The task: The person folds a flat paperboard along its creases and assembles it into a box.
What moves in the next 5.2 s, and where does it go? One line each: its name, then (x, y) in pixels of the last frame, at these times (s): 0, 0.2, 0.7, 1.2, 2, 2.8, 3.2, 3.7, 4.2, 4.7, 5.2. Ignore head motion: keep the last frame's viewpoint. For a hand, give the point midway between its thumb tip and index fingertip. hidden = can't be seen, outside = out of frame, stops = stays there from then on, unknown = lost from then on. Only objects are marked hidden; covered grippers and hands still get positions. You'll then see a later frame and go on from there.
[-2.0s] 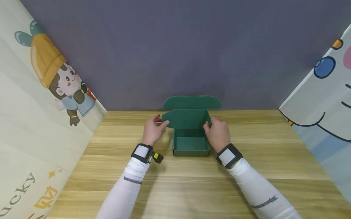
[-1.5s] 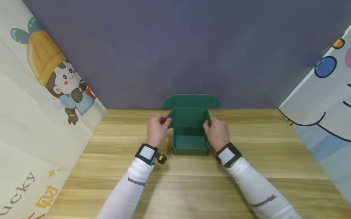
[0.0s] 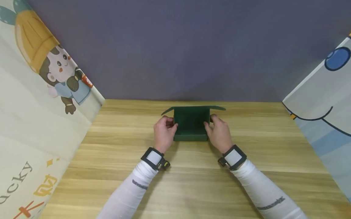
green paperboard box: (191, 124) (192, 125) (191, 126) (190, 127) (191, 130) (191, 131) (192, 131) (193, 125) (194, 123) stops
right hand: (208, 121) (208, 123) (214, 123) (213, 119) (208, 126) (208, 127) (210, 129) (221, 118) (216, 122) (213, 121) (212, 119)

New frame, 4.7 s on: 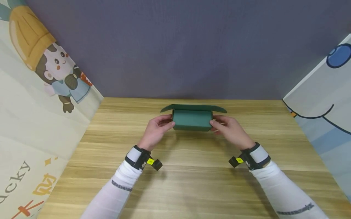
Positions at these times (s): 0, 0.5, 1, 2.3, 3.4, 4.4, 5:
left hand: (175, 120) (176, 119) (176, 120) (170, 116) (172, 117) (172, 110) (173, 112)
right hand: (213, 119) (212, 118) (210, 121) (213, 113) (214, 113) (212, 113) (210, 113)

